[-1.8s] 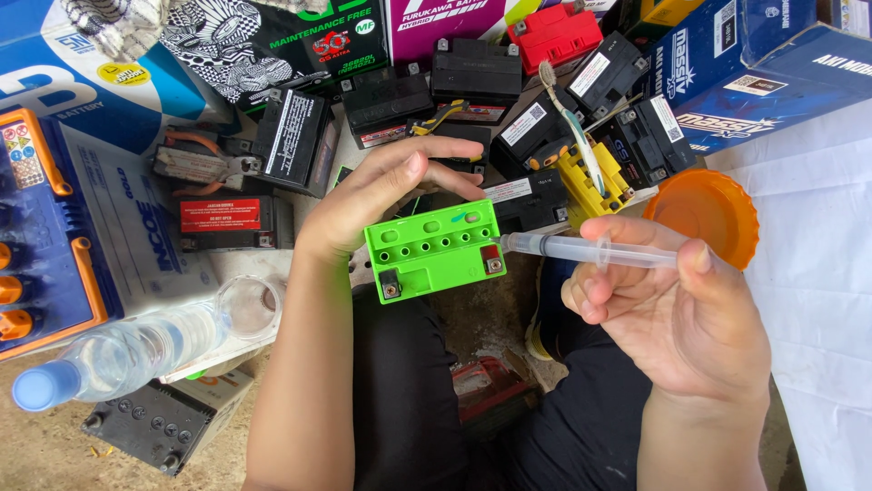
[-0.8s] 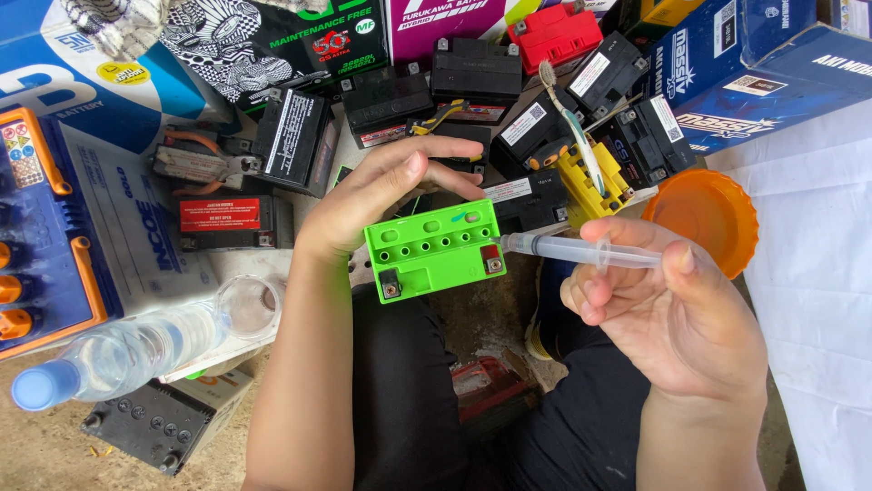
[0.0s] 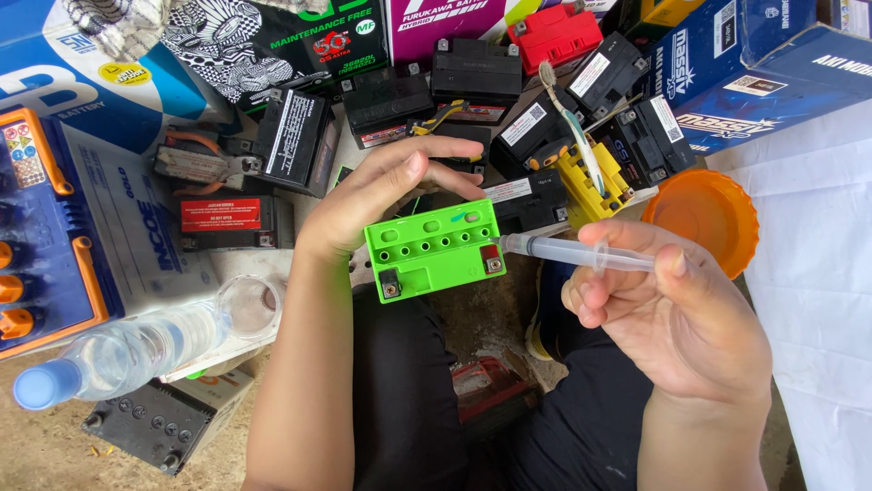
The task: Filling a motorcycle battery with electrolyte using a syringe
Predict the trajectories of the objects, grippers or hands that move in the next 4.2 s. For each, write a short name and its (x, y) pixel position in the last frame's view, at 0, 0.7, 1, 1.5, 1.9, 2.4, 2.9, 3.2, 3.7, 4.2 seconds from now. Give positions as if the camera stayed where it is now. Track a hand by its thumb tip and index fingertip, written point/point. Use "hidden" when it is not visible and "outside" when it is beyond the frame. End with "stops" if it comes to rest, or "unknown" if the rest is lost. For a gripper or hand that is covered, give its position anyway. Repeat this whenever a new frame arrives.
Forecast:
clear plastic syringe with needle: (576, 252) (573, 252) (572, 251) (571, 250) (570, 251) (570, 254) (566, 254) (554, 259) (533, 223) (576, 175)
left hand: (424, 162)/(478, 152) (424, 161)/(478, 152) (424, 159)/(478, 151) (424, 158)/(478, 150) (423, 160)/(477, 151) (424, 161)/(478, 153) (421, 160)/(476, 151) (403, 151)/(461, 139) (371, 165)/(410, 140) (362, 101)/(400, 77)
right hand: (672, 256)/(594, 235) (660, 254)/(595, 236) (654, 254)/(595, 236) (651, 257)/(596, 236) (646, 258)/(594, 238) (646, 262)/(594, 241) (644, 265)/(587, 232) (585, 288)/(555, 230) (552, 227)/(525, 180) (631, 127)/(567, 93)

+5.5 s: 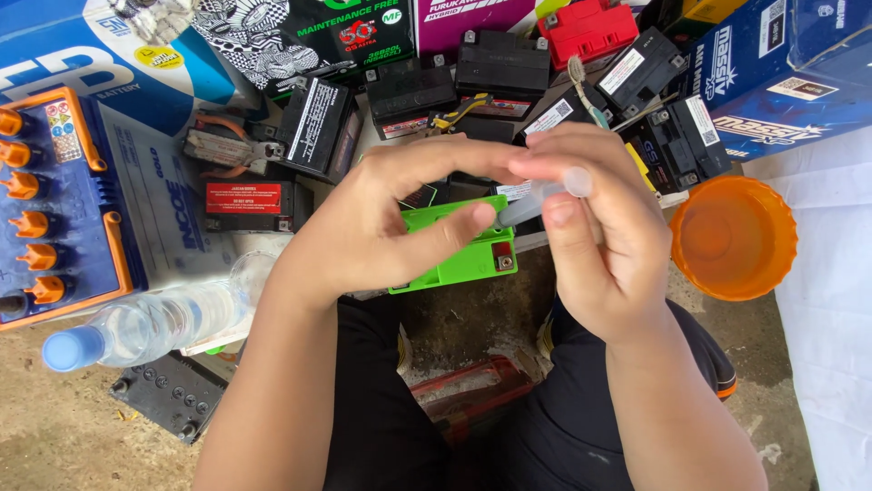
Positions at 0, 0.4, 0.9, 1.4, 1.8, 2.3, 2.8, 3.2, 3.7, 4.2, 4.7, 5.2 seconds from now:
clear plastic syringe with needle: (534, 200) (518, 208) (511, 207) (511, 208) (509, 207) (515, 201) (521, 205) (528, 206) (536, 208) (535, 206) (537, 208) (564, 202)
left hand: (492, 210)/(529, 167) (513, 236)/(530, 211) (505, 235)/(509, 210) (508, 236)/(519, 198) (505, 233)/(522, 199) (508, 233)/(520, 200) (512, 237)/(521, 196) (513, 238)/(526, 199) (517, 242)/(535, 199) (515, 241)/(535, 200) (519, 243)/(536, 205) (514, 243)/(537, 185)
right hand: (563, 199)/(518, 167) (534, 205)/(494, 168) (524, 190)/(490, 181) (528, 187)/(494, 183) (525, 183)/(498, 172) (542, 174)/(511, 165) (554, 173)/(524, 159) (569, 175)/(533, 160) (579, 181)/(545, 160) (581, 176)/(545, 157) (581, 176)/(546, 156) (614, 172)/(571, 158)

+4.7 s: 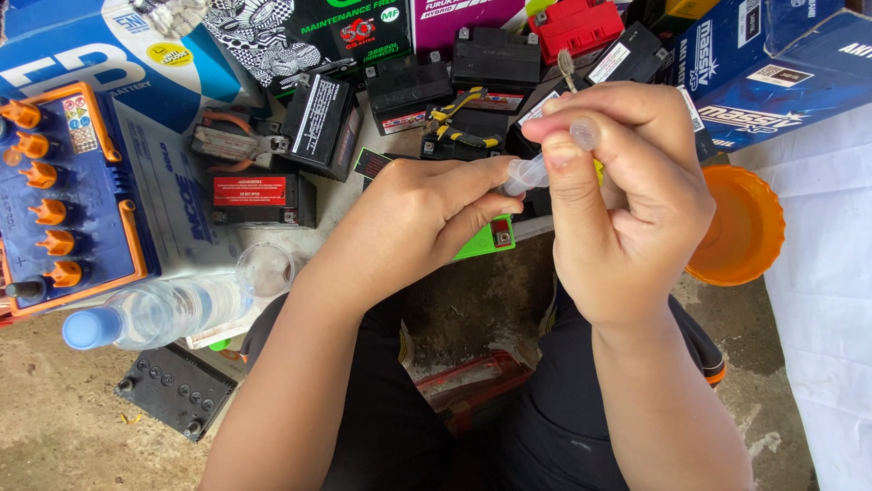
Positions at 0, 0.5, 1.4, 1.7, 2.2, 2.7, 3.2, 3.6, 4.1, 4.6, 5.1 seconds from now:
clear plastic syringe with needle: (529, 172) (553, 162) (579, 179) (391, 215) (305, 341) (300, 345) (300, 345) (293, 343) (298, 342) stops
left hand: (514, 210)/(529, 173) (509, 208)/(528, 154) (250, 257)/(235, 209) (248, 344)/(254, 338) (301, 323)/(314, 313) (285, 333)/(310, 316) (285, 326)/(316, 319) (275, 323)/(309, 315) stops
right hand: (565, 131)/(535, 121) (596, 128)/(558, 123) (703, 134)/(650, 115) (483, 171)/(406, 226) (314, 370)/(289, 379) (318, 401)/(305, 328) (308, 396)/(294, 334) (300, 389)/(289, 330) (302, 384)/(291, 336) (306, 378)/(297, 334) (310, 376)/(298, 337)

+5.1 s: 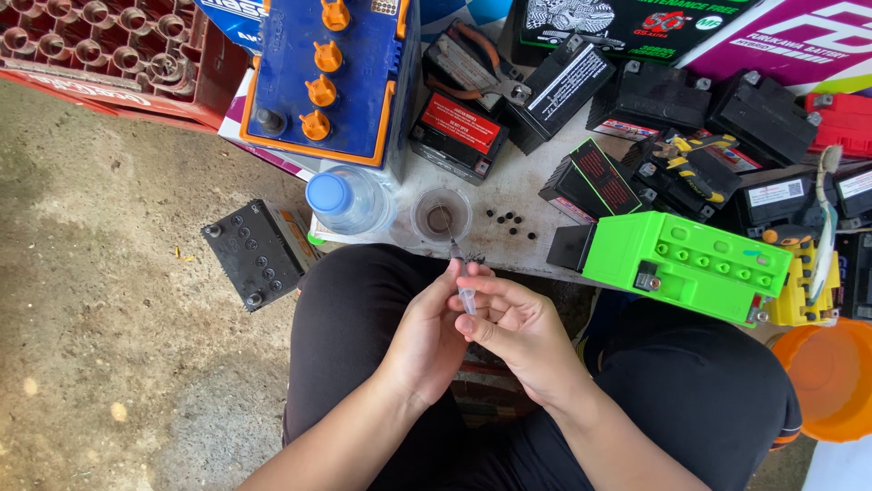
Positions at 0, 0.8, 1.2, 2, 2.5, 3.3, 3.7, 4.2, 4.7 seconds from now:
clear plastic syringe with needle: (465, 285) (467, 281) (467, 276) (491, 288) (654, 395) outside outside (840, 428) (821, 422)
left hand: (453, 262)/(483, 273) (456, 262)/(485, 274) (459, 263)/(488, 278) (489, 285)/(513, 277) (676, 446)/(685, 418) outside outside (867, 443)/(837, 446) (838, 430)/(815, 437)
right hand: (461, 326)/(464, 284) (460, 317)/(462, 286) (461, 309)/(462, 287) (494, 337)/(492, 307) (626, 448)/(651, 397) outside outside (807, 420)/(783, 407) (796, 416)/(775, 404)

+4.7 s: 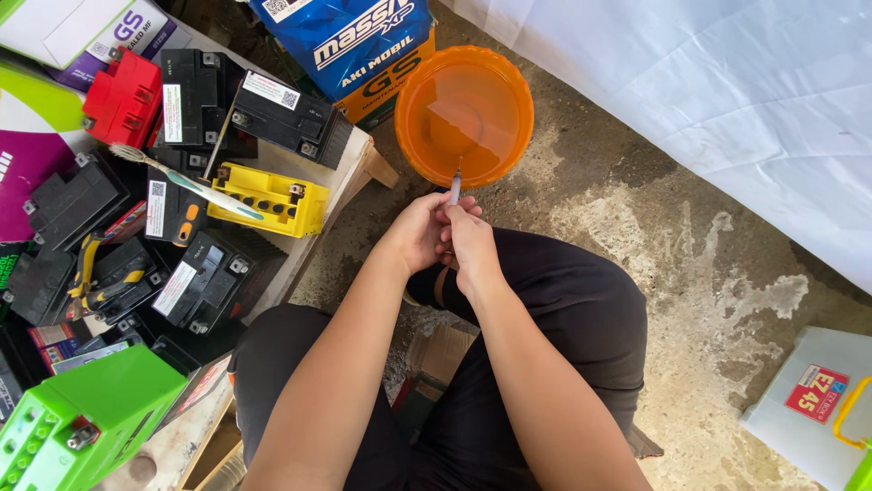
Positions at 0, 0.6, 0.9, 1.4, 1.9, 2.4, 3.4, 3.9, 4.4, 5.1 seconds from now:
left hand: (458, 186)/(462, 207) (458, 181)/(466, 197) (458, 180)/(466, 193) (457, 178)/(468, 183) (458, 178)/(467, 185) stops
right hand: (446, 208)/(435, 216) (451, 202)/(441, 217) (453, 204)/(443, 220) (453, 208)/(443, 223) (455, 212)/(445, 227) (455, 216)/(447, 231) (458, 218)/(448, 234) (458, 219)/(448, 234) (455, 226)/(445, 240) (454, 230)/(444, 245)

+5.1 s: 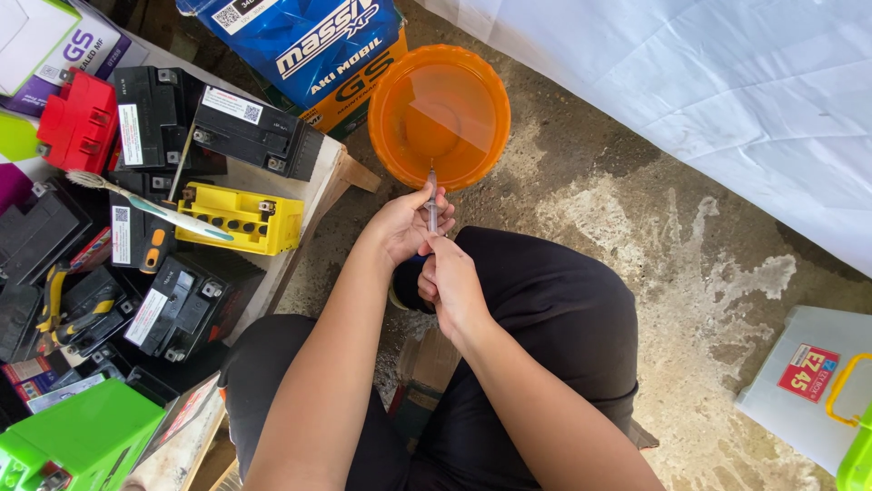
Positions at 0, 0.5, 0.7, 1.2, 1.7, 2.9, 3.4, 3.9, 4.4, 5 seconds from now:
clear plastic syringe with needle: (432, 210) (432, 210) (432, 210) (432, 210) (432, 211) (430, 211) (431, 211) (432, 208) (416, 208) (222, 367)
left hand: (432, 179)/(442, 191) (433, 178)/(443, 190) (432, 179)/(443, 191) (432, 178)/(443, 191) (431, 178)/(442, 191) (431, 178)/(442, 190) (431, 178)/(442, 191) (432, 177)/(453, 186) (413, 209)/(424, 188) (192, 399)/(189, 355)
right hand: (431, 235)/(422, 250) (432, 238)/(423, 253) (432, 238)/(423, 252) (432, 237)/(424, 253) (432, 239)/(422, 253) (430, 236)/(423, 255) (433, 237)/(425, 255) (427, 248)/(414, 258) (410, 275)/(427, 238) (271, 408)/(277, 356)

